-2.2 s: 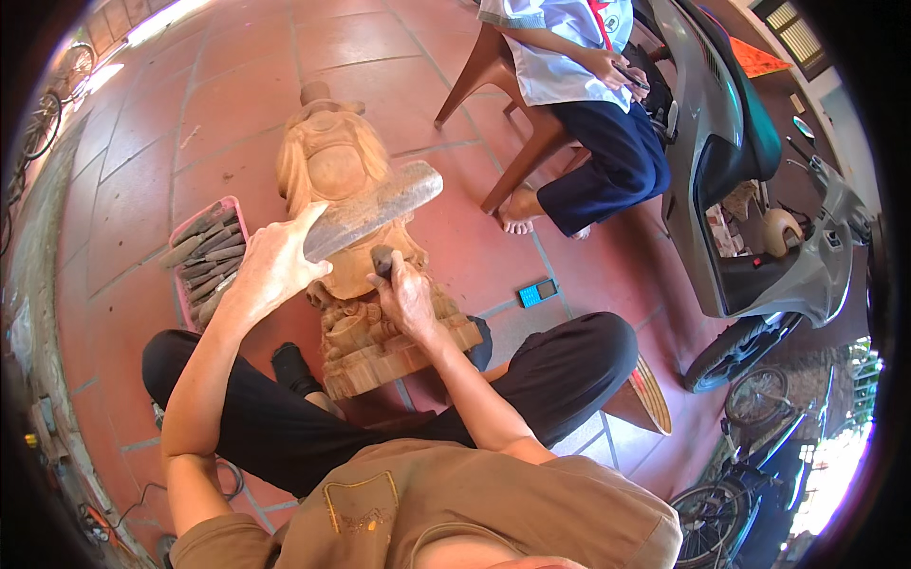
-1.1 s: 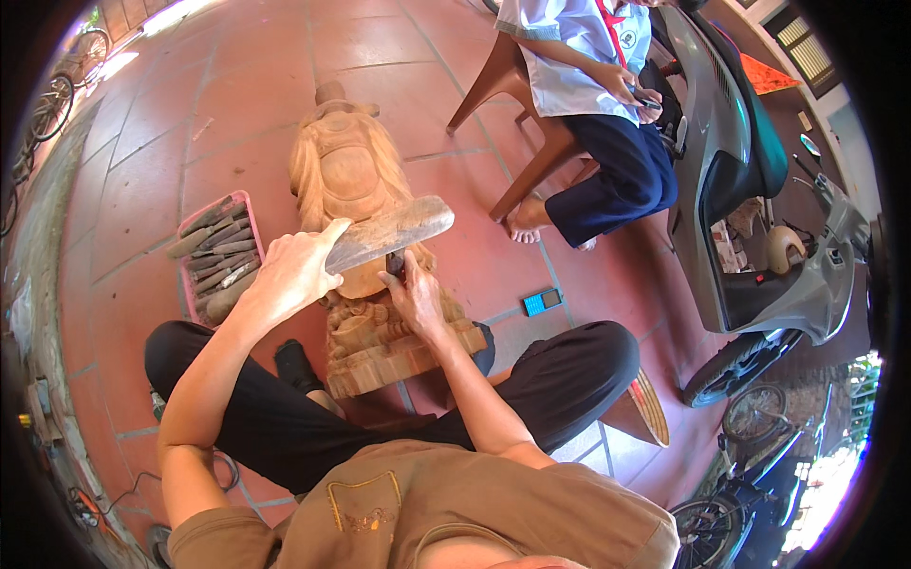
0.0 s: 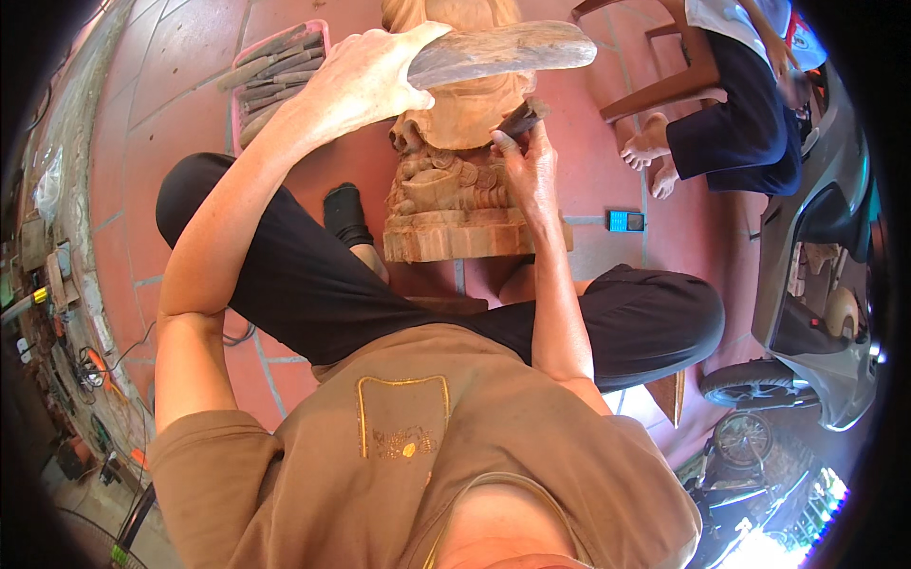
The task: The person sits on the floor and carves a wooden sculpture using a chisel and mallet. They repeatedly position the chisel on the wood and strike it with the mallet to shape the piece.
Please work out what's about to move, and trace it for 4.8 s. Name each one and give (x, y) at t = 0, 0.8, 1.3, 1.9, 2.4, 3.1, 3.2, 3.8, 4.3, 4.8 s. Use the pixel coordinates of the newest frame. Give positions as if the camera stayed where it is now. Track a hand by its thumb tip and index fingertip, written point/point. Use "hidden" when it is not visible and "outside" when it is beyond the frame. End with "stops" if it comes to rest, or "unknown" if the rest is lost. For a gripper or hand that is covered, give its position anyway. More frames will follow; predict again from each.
flat wooden mallet stick: (455, 57) (475, 95) (445, 53) (472, 94) (461, 94) (476, 90) (459, 93) (449, 71) (413, 47) (420, 48)
dark-handled chisel: (514, 125) (500, 132) (499, 134) (494, 134) (494, 134) (493, 134) (489, 135) (545, 132) (591, 129) (562, 132)
left hand: (422, 95)/(443, 24) (436, 125)/(466, 64) (408, 86)/(440, 19) (442, 124)/(468, 61) (424, 120)/(459, 64) (435, 125)/(464, 56) (427, 123)/(460, 56) (419, 105)/(438, 41) (451, 86)/(441, 14) (459, 94)/(452, 27)
right hand: (493, 132)/(513, 107) (481, 140)/(495, 118) (481, 151)/(490, 132) (475, 142)/(488, 127) (473, 145)/(485, 129) (470, 146)/(486, 129) (467, 148)/(485, 131) (520, 136)/(527, 128) (578, 121)/(584, 112) (538, 136)/(550, 124)

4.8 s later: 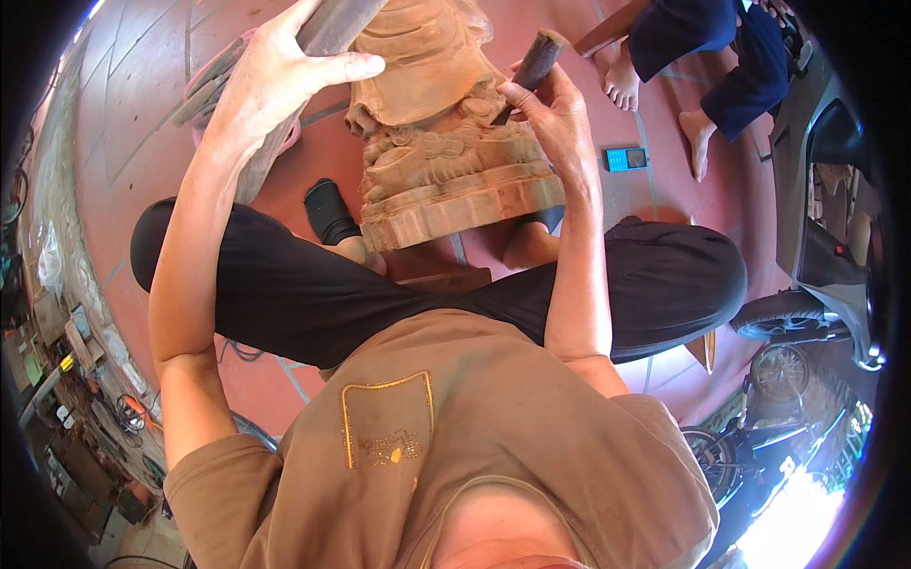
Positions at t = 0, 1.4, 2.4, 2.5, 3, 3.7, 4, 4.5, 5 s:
flat wooden mallet stick: (327, 31) (442, 48) (451, 36) (453, 27) (439, 36) (466, 46) (471, 15) (475, 16) (457, 26)
dark-handled chisel: (528, 75) (500, 94) (516, 100) (515, 98) (537, 89) (537, 98) (538, 98) (528, 95) (557, 97)
left hand: (381, 66)/outside (413, 91)/(428, 17) (430, 88)/(441, 10) (435, 89)/(433, 10) (414, 80)/(429, 6) (435, 92)/(461, 13) (475, 69)/outside (478, 70)/outside (431, 74)/outside
right hand: (501, 85)/(513, 70) (478, 112)/(497, 88) (491, 112)/(505, 89) (491, 112)/(504, 88) (514, 102)/(528, 87) (513, 105)/(521, 89) (513, 107)/(519, 91) (505, 109)/(511, 91) (529, 104)/(538, 90)

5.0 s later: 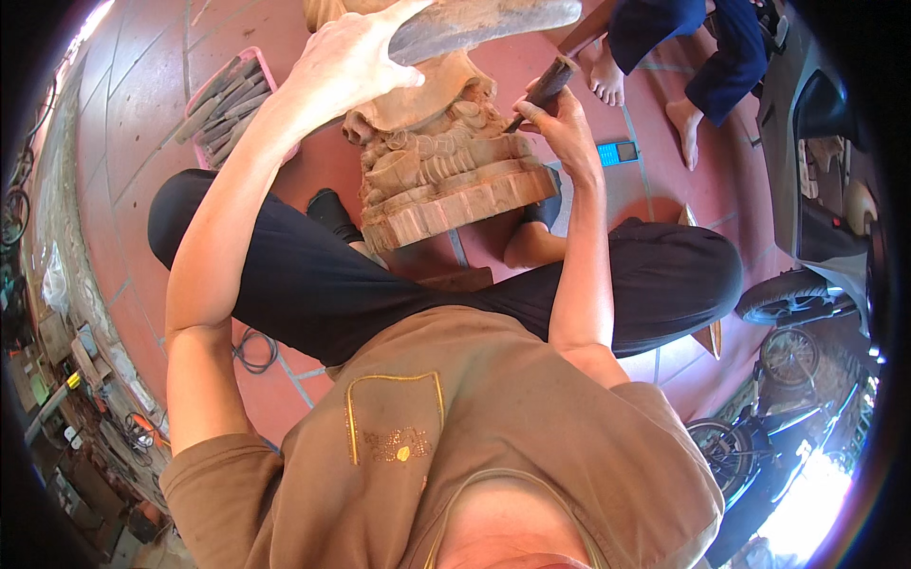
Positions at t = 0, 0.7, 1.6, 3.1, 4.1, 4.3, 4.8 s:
flat wooden mallet stick: (438, 31) (472, 37) (404, 30) (418, 64) (433, 63) (404, 33) (415, 51)
dark-handled chisel: (541, 94) (532, 97) (549, 92) (482, 109) (495, 109) (496, 108) (527, 108)
left hand: (418, 77)/(422, 2) (448, 87)/(458, 15) (410, 80)/(395, 5) (399, 109)/(401, 37) (414, 110)/(423, 39) (429, 70)/outside (401, 100)/(406, 27)
right hand: (515, 103)/(522, 89) (506, 108)/(515, 92) (522, 98)/(533, 86) (470, 129)/(477, 101) (484, 120)/(485, 111) (486, 122)/(486, 111) (510, 117)/(521, 110)

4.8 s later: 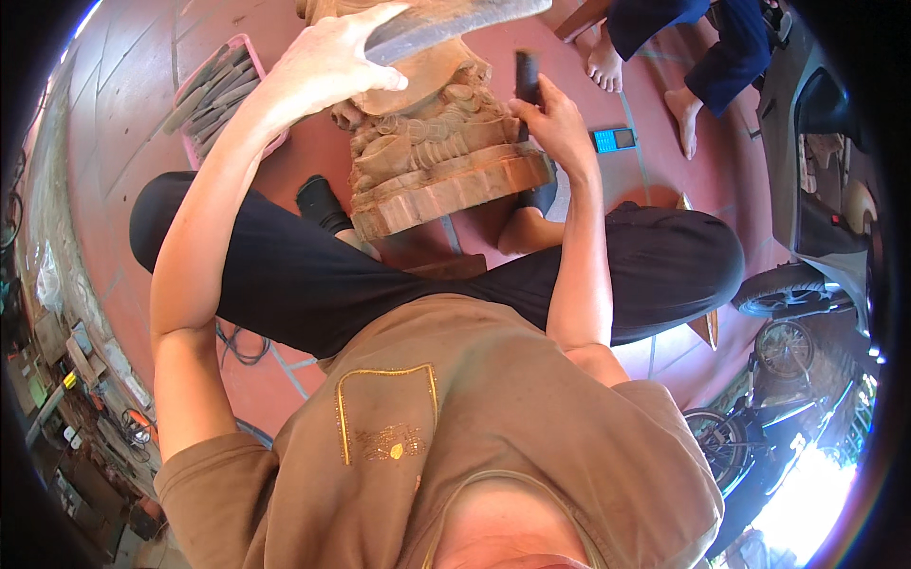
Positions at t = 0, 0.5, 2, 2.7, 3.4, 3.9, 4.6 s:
dark-handled chisel: (527, 92) (519, 91) (526, 92) (556, 88) (540, 96) stops
left hand: (395, 82)/(402, 7) (435, 55)/outside (419, 68)/outside (412, 76)/outside (407, 83)/(412, 5) (415, 80)/(415, 2) (404, 81)/(396, 7)
right hand: (508, 101)/(520, 95) (502, 99)/(505, 84) (510, 99)/(520, 87) (530, 93)/(537, 82) (519, 103)/(528, 95) stops

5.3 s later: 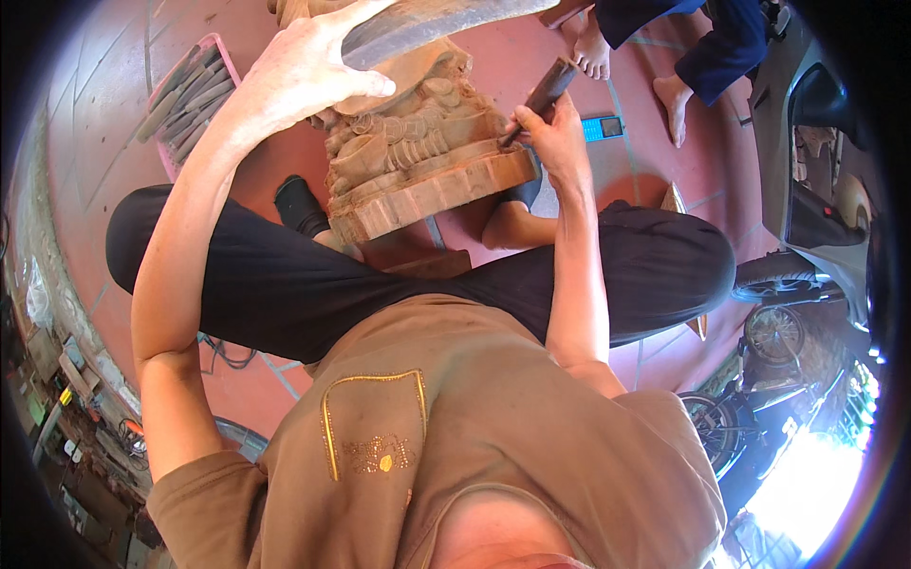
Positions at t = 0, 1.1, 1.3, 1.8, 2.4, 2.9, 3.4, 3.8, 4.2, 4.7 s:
flat wooden mallet stick: (391, 31) (475, 69) (512, 32) (468, 35) (494, 59) (481, 68) (401, 37) (390, 42) (409, 44) (414, 48)
dark-handled chisel: (541, 100) (542, 123) (544, 122) (557, 124) (537, 120) (535, 122) (618, 136) (598, 163) (591, 169) (586, 165)
left hand: (387, 88)/(380, 4) (449, 103)/(491, 19) (505, 92)/outside (437, 83)/outside (455, 106)/(499, 4) (444, 94)/(495, 6) (405, 81)/outside (445, 87)/outside (456, 92)/(444, 10) (451, 99)/(445, 7)
right hand: (517, 108)/(527, 96) (514, 136)/(529, 117) (513, 134)/(528, 117) (525, 125)/(542, 116) (507, 133)/(520, 116) (507, 132)/(521, 116) (594, 117)/(604, 119) (590, 152)/(603, 143) (590, 158)/(599, 149) (582, 156)/(592, 145)

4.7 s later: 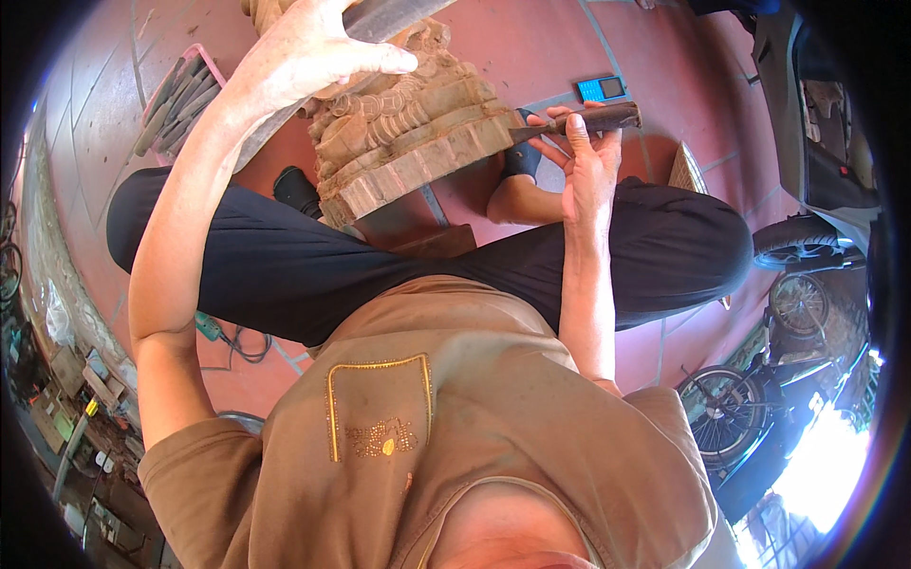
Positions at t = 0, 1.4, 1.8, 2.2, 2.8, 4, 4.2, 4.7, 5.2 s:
flat wooden mallet stick: (367, 23) (607, 34) (591, 31) (588, 35) outside (324, 8) (318, 15) (327, 15) (326, 22)
dark-handled chisel: (579, 122) (567, 109) (560, 104) (564, 103) (562, 103) (619, 141) (605, 114) (580, 120) (574, 99)
left hand: (409, 64)/outside (574, 51)/outside (548, 46)/(618, 7) (548, 41)/(614, 3) (389, 22)/outside (387, 16)/outside (385, 16)/outside (399, 23)/outside (399, 27)/outside
right hand: (572, 113)/(584, 102) (544, 105)/(557, 96) (540, 98)/(548, 88) (540, 98)/(550, 91) (551, 96)/(553, 87) (667, 135)/(626, 107) (621, 111)/(603, 92) (619, 115)/(576, 86) (569, 89)/(574, 80)

